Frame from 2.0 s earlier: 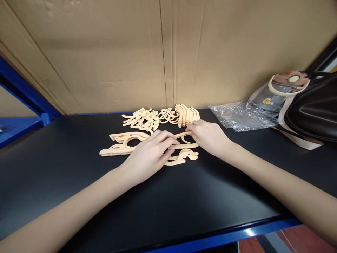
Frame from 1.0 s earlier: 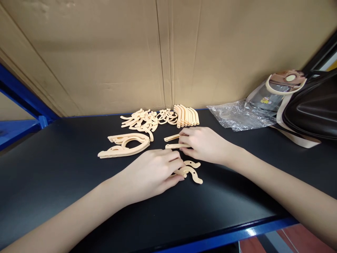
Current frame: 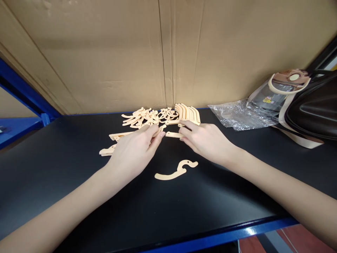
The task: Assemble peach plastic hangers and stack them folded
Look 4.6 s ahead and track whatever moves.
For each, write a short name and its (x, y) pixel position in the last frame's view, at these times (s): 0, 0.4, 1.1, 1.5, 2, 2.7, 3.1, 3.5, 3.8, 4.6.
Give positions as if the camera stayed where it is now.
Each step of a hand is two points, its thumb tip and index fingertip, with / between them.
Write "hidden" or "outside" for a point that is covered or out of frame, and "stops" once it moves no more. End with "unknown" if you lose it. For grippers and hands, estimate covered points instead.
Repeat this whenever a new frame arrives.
peach folding hanger body with hook: (178, 130) (178, 129) (175, 130) (175, 130) (176, 131) (183, 122) (179, 128) (179, 126) (179, 128) (176, 132)
peach curved hanger end piece: (161, 129) (160, 133) (158, 137) (159, 137) (160, 134) (156, 126) (159, 134) (156, 139) (158, 132) (158, 140)
left hand: (162, 132)/(154, 143) (158, 135)/(155, 146) (168, 141)/(151, 149) (164, 142)/(152, 143) (169, 141)/(150, 148) (157, 129)/(150, 138) (162, 134)/(153, 142) (168, 141)/(152, 141) (160, 134)/(152, 145) (168, 144)/(148, 154)
right hand: (185, 136)/(185, 135) (185, 135)/(185, 136) (183, 135)/(181, 135) (183, 135)/(180, 136) (182, 134)/(180, 134) (182, 137)/(182, 141) (181, 137)/(183, 140) (181, 134)/(182, 137) (182, 135)/(181, 137) (181, 139)/(180, 142)

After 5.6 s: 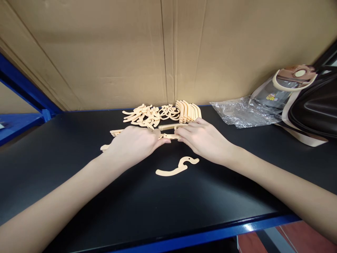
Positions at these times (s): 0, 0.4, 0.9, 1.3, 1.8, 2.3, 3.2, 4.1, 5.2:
peach folding hanger body with hook: (176, 131) (180, 127) (180, 127) (179, 131) (178, 137) (177, 140) (178, 140) (188, 134) (177, 140)
peach curved hanger end piece: (161, 137) (161, 137) (161, 137) (162, 139) (162, 140) (161, 143) (160, 143) (172, 127) hidden
left hand: (167, 140)/(151, 145) (169, 141)/(152, 147) (167, 142)/(151, 147) (167, 142)/(151, 146) (171, 141)/(151, 144) (172, 144)/(153, 146) (164, 144)/(152, 148) (167, 145)/(171, 143) (168, 155)/(171, 156)
right hand: (181, 137)/(182, 140) (181, 137)/(184, 141) (180, 137)/(183, 140) (180, 137)/(183, 141) (181, 137)/(184, 141) (181, 139)/(184, 143) (182, 140)/(184, 144) (180, 149)/(184, 150) (170, 152)/(183, 148)

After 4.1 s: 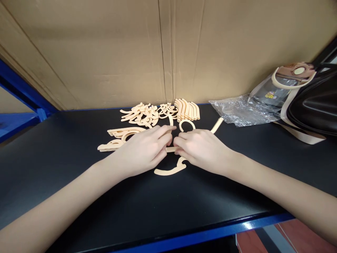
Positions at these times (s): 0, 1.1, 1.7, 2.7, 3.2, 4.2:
peach folding hanger body with hook: (186, 134) (175, 139) (175, 142) (179, 142) (172, 139) (166, 149)
peach curved hanger end piece: (170, 126) hidden hidden hidden (173, 131) (176, 146)
peach curved hanger end piece: (178, 167) (178, 167) (178, 167) (178, 167) (175, 170) (196, 156)
left hand: (166, 145)/(169, 142) (167, 155)/(170, 156) (163, 151)/(168, 154) (165, 145)/(164, 147) (168, 144)/(166, 147) (156, 141)/(163, 147)
right hand: (179, 148)/(182, 150) (168, 152)/(182, 147) (169, 142)/(182, 143) (178, 134)/(182, 137) (163, 171)/(174, 162) (201, 154)/(208, 148)

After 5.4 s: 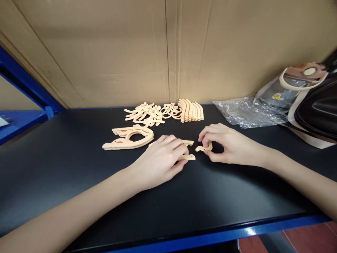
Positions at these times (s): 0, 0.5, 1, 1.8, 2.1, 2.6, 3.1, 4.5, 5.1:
peach folding hanger body with hook: (179, 149) (179, 148) (175, 147) (176, 145) (176, 144) (177, 146) (172, 145) (169, 147) (168, 146)
peach curved hanger end piece: hidden hidden (181, 143) (185, 141) (186, 141) (185, 139) (173, 136) stops
peach curved hanger end piece: (207, 147) (204, 143) (201, 145) (201, 146) (202, 145) (205, 149) (204, 148) (199, 153) (200, 153)
left hand: (186, 158)/(186, 160) (189, 156)/(184, 160) (189, 165)/(185, 166) (190, 166)/(186, 164) (191, 166)/(187, 165) (193, 163)/(187, 163) (192, 158)/(181, 163) (191, 161)/(196, 157) (192, 158)/(195, 157)
right hand: (207, 152)/(211, 152) (202, 149)/(207, 150) (201, 149)/(203, 152) (201, 149)/(202, 153) (202, 147)/(200, 151) (206, 155)/(198, 154) (198, 161)/(199, 156) (196, 159)/(204, 160) (195, 156)/(203, 158)

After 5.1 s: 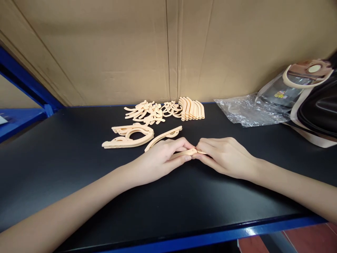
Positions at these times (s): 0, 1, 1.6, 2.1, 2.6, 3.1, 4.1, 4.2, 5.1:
peach folding hanger body with hook: (168, 144) (172, 149) (178, 151) (177, 153) (175, 159) (175, 161) (178, 160) (178, 160) (180, 155)
peach curved hanger end piece: (172, 134) hidden (175, 128) (184, 136) (181, 138) (180, 139) hidden hidden hidden
peach curved hanger end piece: (201, 152) (207, 154) (207, 143) (205, 143) (203, 148) (200, 148) (203, 168) (202, 167) (199, 151)
left hand: (193, 156)/(196, 156) (180, 143)/(185, 137) (186, 152)/(186, 143) (184, 151)/(187, 144) (177, 144)/(183, 145) (175, 147)/(179, 147) (166, 141)/(170, 137) (166, 141)/(171, 138) (162, 143)/(176, 143)
right hand: (196, 155)/(204, 157) (203, 159)/(205, 160) (215, 143)/(205, 151) (220, 145)/(207, 153) (219, 146)/(209, 155) (202, 150)/(200, 150) (203, 186)/(198, 170) (203, 182)/(198, 169) (206, 159)/(192, 156)

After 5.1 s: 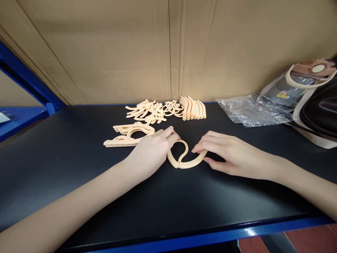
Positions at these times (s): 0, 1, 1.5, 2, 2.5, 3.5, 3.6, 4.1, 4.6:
peach folding hanger body with hook: (182, 155) (191, 149) (196, 148) (195, 152) (196, 150) (194, 144) (194, 143) (193, 143) (140, 122)
peach curved hanger end piece: hidden (182, 140) (181, 147) (182, 155) (181, 156) (181, 150) (181, 149) (180, 150) (128, 127)
peach curved hanger end piece: (201, 150) (193, 137) (187, 138) (186, 142) (185, 144) hidden hidden hidden (130, 118)
left hand: (163, 142)/(177, 142) (175, 146)/(185, 135) (188, 158)/(187, 135) (195, 166)/(187, 132) (195, 167)/(193, 142) (189, 159)/(194, 131) (189, 158)/(193, 130) (188, 158)/(193, 129) (139, 129)/(139, 109)
right hand: (207, 158)/(194, 156) (203, 149)/(195, 138) (202, 170)/(188, 141) (202, 174)/(184, 146) (201, 163)/(187, 139) (204, 140)/(203, 145) (203, 140)/(203, 145) (209, 129)/(204, 141) (209, 128)/(202, 141)

